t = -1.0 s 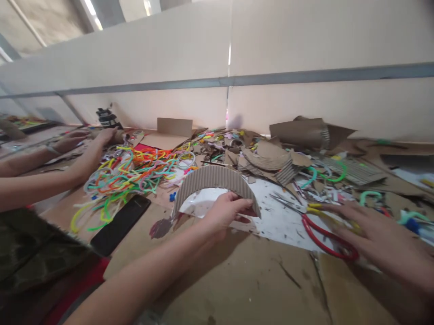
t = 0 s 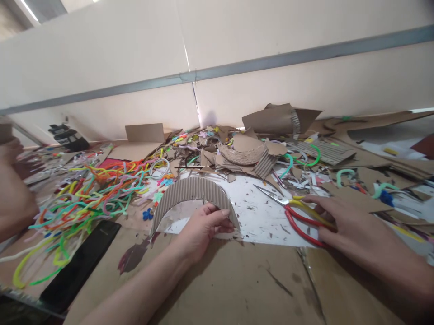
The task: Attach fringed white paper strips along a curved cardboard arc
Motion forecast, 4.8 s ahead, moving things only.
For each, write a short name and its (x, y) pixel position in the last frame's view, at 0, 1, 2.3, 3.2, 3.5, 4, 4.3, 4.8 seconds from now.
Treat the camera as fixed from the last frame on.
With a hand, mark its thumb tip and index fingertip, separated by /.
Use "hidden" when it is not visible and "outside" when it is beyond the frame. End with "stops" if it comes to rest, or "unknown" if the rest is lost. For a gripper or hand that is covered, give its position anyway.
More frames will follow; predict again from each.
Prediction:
corrugated cardboard arc with white paper backing: (193, 189) (197, 180) (209, 181) (202, 184) (199, 186) (198, 187) (198, 186) (199, 183)
scissors with red and yellow handles: (286, 204) (294, 225) (287, 231) (289, 234) (288, 232) (289, 232) (288, 232) (291, 228)
left hand: (234, 211)/(221, 215) (240, 196)/(225, 199) (262, 198)/(245, 202) (258, 200)/(249, 204) (255, 200)/(251, 205) (256, 200)/(248, 206) (257, 200)/(249, 206) (260, 202)/(250, 208)
right hand: (318, 223)/(302, 200) (312, 265)/(280, 218) (301, 265)/(279, 228) (304, 262)/(278, 233) (301, 257)/(277, 233) (298, 256)/(277, 233) (298, 255)/(278, 233) (314, 248)/(279, 230)

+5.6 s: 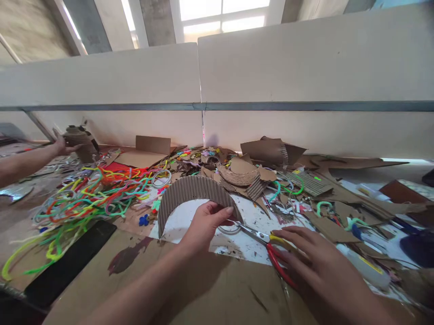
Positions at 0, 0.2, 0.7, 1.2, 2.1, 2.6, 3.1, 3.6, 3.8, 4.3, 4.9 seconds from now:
corrugated cardboard arc with white paper backing: (197, 188) (197, 189) (210, 202) (234, 202) (204, 190) (217, 210) (225, 207) (207, 192) (203, 190) (193, 190) (218, 202)
scissors with red and yellow handles: (268, 241) (268, 243) (266, 243) (266, 243) (266, 243) (268, 242) (271, 235) (275, 225) (278, 230) (277, 238) (293, 244)
white pipe cleaner loop: (229, 226) (229, 226) (229, 226) (229, 226) (229, 226) (229, 226) (229, 226) (229, 226) (229, 226) (229, 226) (236, 211)
left hand: (236, 209)/(231, 213) (242, 214)/(237, 219) (247, 225)/(244, 211) (221, 198)/(235, 209) (208, 201)/(205, 205) (215, 227)/(210, 228) (220, 226)/(230, 221) (205, 204)/(209, 196) (197, 197)/(199, 193) (189, 192)/(184, 192) (215, 208)/(216, 206)
right hand: (280, 250)/(271, 239) (273, 239)/(264, 231) (253, 220)/(251, 221) (273, 211)/(271, 213) (265, 232)/(261, 230) (281, 254)/(268, 232) unknown

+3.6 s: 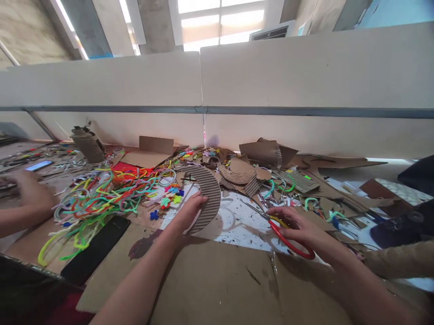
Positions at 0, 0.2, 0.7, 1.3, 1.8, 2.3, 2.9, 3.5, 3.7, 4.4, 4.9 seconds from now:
corrugated cardboard arc with white paper backing: (211, 190) (207, 189) (198, 188) (221, 199) (226, 201) (216, 195) (211, 196) (212, 198) (212, 199) (218, 202) (220, 204)
scissors with red and yellow handles: (269, 218) (270, 221) (270, 229) (280, 231) (280, 231) (280, 231) (270, 229) (268, 227) (263, 226) (247, 223) (248, 218)
white pipe cleaner loop: (227, 217) (227, 217) (227, 217) (236, 206) (242, 219) (227, 229) (227, 229) (227, 229) (227, 229) hidden hidden
left hand: (210, 200)/(213, 194) (203, 195)/(204, 191) (195, 191)/(191, 190) (218, 204)/(219, 202) (220, 209)/(227, 204) (214, 207)/(216, 199) (213, 200)/(213, 198) (213, 201)/(212, 198) (214, 199)/(213, 198) (221, 205)/(223, 204) (224, 205)/(224, 204)
right hand: (279, 230)/(268, 215) (283, 233)/(268, 217) (278, 233)/(273, 227) (239, 209)/(240, 215) (250, 207)/(246, 213) (258, 217)/(254, 209) (295, 234)/(282, 219) (292, 242)/(275, 222) (286, 238)/(274, 222) (274, 250)/(253, 220) (263, 241)/(250, 222)

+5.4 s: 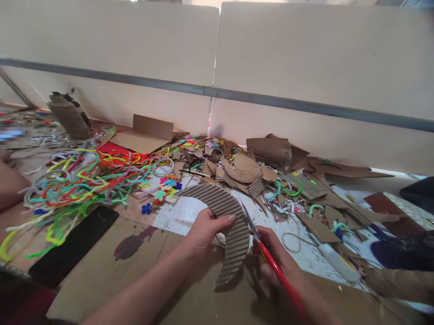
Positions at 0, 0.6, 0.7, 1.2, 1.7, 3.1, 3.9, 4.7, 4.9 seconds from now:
corrugated cardboard arc with white paper backing: (232, 212) (231, 212) (231, 212) (230, 212) (231, 215) (235, 226) (232, 228) (229, 230) (230, 231)
left hand: (239, 218)/(235, 213) (239, 219)/(235, 215) (239, 218)/(235, 215) (237, 219)/(235, 216) (238, 220)/(236, 216) (241, 227)/(239, 223) (236, 216)/(236, 216) stops
right hand: (265, 264)/(249, 233) (262, 262)/(247, 236) (260, 261)/(247, 237) (259, 261)/(247, 237) (261, 264)/(248, 237) (255, 261)/(250, 236) (260, 260)/(247, 239) (258, 254)/(253, 235) (256, 256)/(250, 237)

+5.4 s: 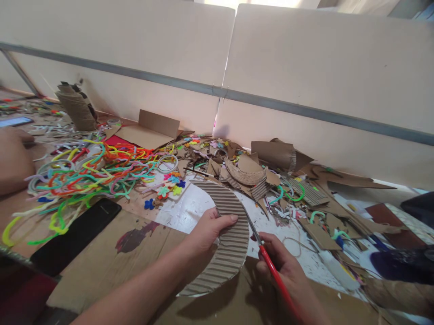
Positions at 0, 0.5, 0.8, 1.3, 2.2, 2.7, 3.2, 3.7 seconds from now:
corrugated cardboard arc with white paper backing: (235, 233) (233, 233) (237, 237) (238, 242) (228, 235) (224, 232) (236, 244) (236, 250)
left hand: (243, 218)/(241, 218) (241, 220)/(240, 220) (244, 229)/(246, 227) (246, 236)/(249, 233) (234, 208)/(232, 198) (232, 209)/(230, 199) (239, 215)/(244, 209) (242, 218)/(246, 211)
right hand: (256, 256)/(252, 240) (261, 253)/(256, 234) (263, 255)/(255, 237) (259, 257)/(256, 237) (258, 263)/(254, 238) (268, 257)/(259, 235) (259, 256)/(252, 236) (253, 258)/(252, 238)

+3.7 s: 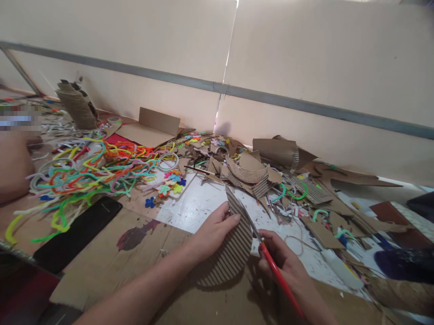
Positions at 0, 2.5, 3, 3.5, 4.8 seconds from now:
corrugated cardboard arc with white paper backing: (237, 248) (234, 253) (234, 256) (233, 258) (207, 200)
scissors with red and yellow handles: (261, 242) (260, 241) (260, 241) (259, 241) (291, 225)
left hand: (244, 216)/(247, 210) (245, 223)/(246, 214) (246, 227)/(248, 217) (246, 226)/(246, 216) (247, 222)/(264, 216)

